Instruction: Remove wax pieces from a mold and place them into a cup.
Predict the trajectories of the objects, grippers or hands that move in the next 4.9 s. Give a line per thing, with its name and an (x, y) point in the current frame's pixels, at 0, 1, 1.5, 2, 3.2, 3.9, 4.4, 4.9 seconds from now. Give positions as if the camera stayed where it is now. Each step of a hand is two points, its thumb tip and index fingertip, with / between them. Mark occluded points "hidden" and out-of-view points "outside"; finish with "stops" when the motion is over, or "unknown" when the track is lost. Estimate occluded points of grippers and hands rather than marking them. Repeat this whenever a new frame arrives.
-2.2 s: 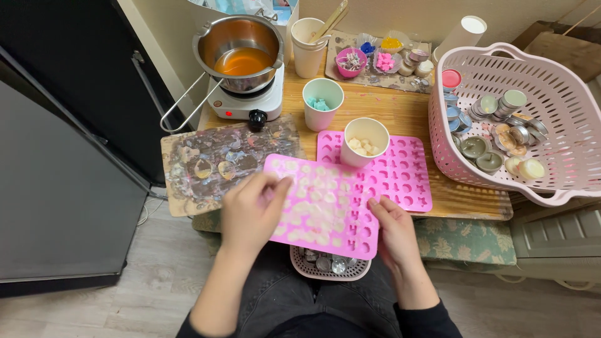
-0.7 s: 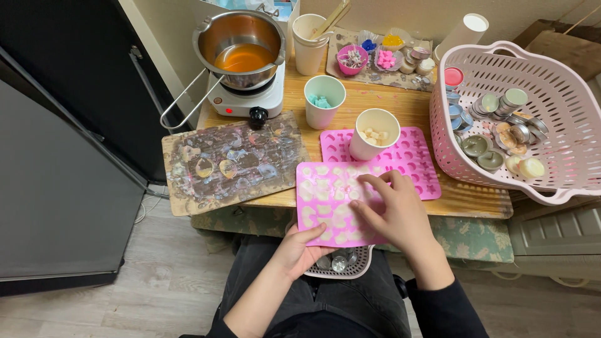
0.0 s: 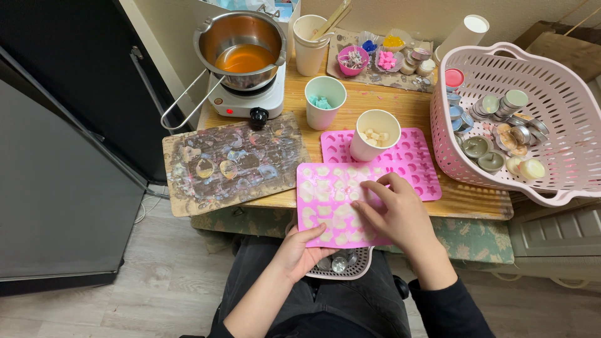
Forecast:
small cream wax piece: hidden (373, 178) (382, 134) hidden hidden hidden hidden hidden
small cream wax piece: hidden hidden (307, 234) (307, 234) (307, 234) (314, 232) (318, 228) (387, 145)
left hand: (322, 223)/(331, 211) (316, 224)/(329, 216) (319, 240)/(329, 222) (302, 230)/(322, 218) (301, 224)/(306, 224) (303, 222)/(313, 228) (297, 223)/(306, 223) (298, 220)/(309, 214)
right hand: (354, 204)/(365, 187) (373, 179)/(378, 175) (385, 133)/(391, 130) (325, 247)/(329, 218) (312, 239)/(317, 219) (313, 236)/(320, 219) (317, 231)/(322, 219) (386, 148)/(394, 135)

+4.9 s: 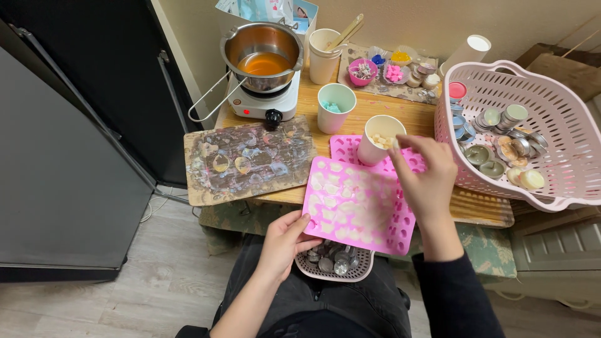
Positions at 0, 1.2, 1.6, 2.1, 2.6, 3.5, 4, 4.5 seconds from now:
small cream wax piece: (313, 212) (320, 211) (323, 208) (330, 201) (396, 135) hidden hidden hidden
right hand: (392, 150)/(400, 138) (321, 223)/(328, 205) (322, 219)/(329, 206) (329, 208)/(337, 198) (394, 138)/(405, 128) (319, 220)/(322, 195) (321, 214)/(314, 197) (369, 167)/(369, 159)

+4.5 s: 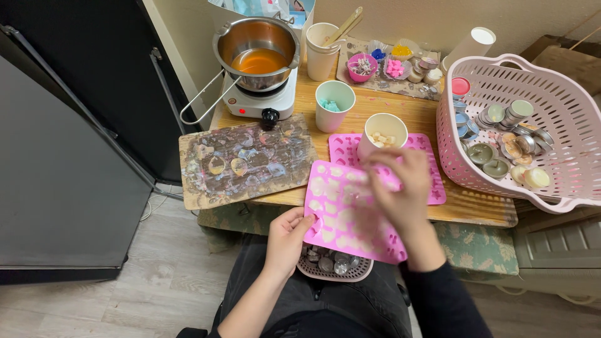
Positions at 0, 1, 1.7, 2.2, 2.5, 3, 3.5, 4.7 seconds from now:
small cream wax piece: (315, 205) (317, 206) (315, 202) (324, 194) (387, 143) hidden hidden hidden
right hand: (370, 170)/(370, 162) (318, 221)/(325, 200) (314, 206)/(321, 201) (326, 193)/(328, 192) (384, 148)/(388, 146) (363, 180)/(360, 167) (326, 218)/(322, 208) (396, 139)/(399, 136)

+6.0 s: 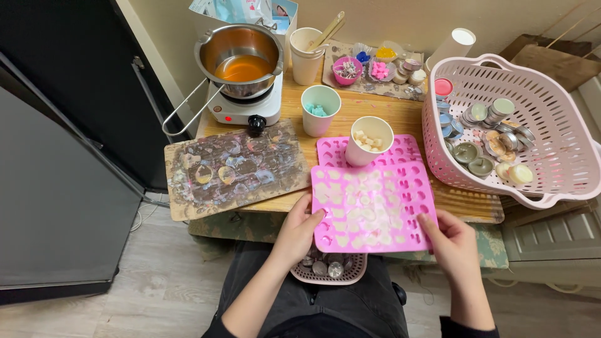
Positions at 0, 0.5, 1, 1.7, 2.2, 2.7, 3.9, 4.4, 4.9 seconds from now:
pink silicone mold filled with cream wax: (372, 208) (368, 201) (368, 197) (368, 190) (366, 187) (368, 187) (369, 192) (368, 188) (363, 191)
small cream wax piece: hidden hidden hidden (324, 179) (324, 179) (325, 175) (328, 176) (328, 167) (373, 138)
left hand: (322, 211)/(327, 195) (321, 199)/(325, 191) (321, 197)/(329, 193) (321, 192)/(329, 189) (320, 188)/(325, 191) (322, 182)/(326, 190) (323, 185)/(331, 185) (321, 184)/(328, 186) (326, 183)/(328, 182)
right hand: (421, 219)/(417, 216) (363, 202)/(372, 186) (328, 199)/(337, 178) (332, 184)/(334, 168) (327, 185)/(326, 163) (329, 183)/(327, 164) (331, 179)/(330, 170) (334, 169)/(337, 163) (379, 138)/(381, 134)

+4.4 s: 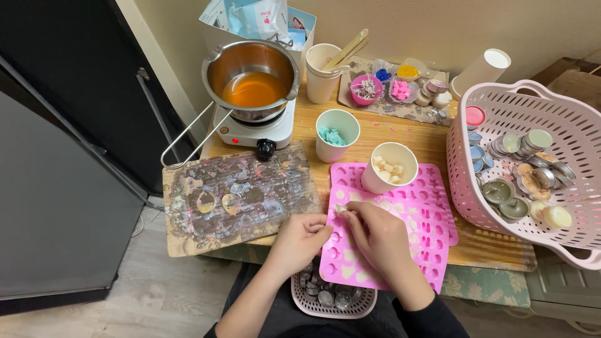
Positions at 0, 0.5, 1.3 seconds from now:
small cream wax piece: (341, 209) (394, 183) hidden
right hand: (347, 215)/(351, 208) (401, 187)/(404, 182) (344, 233)/(348, 211)

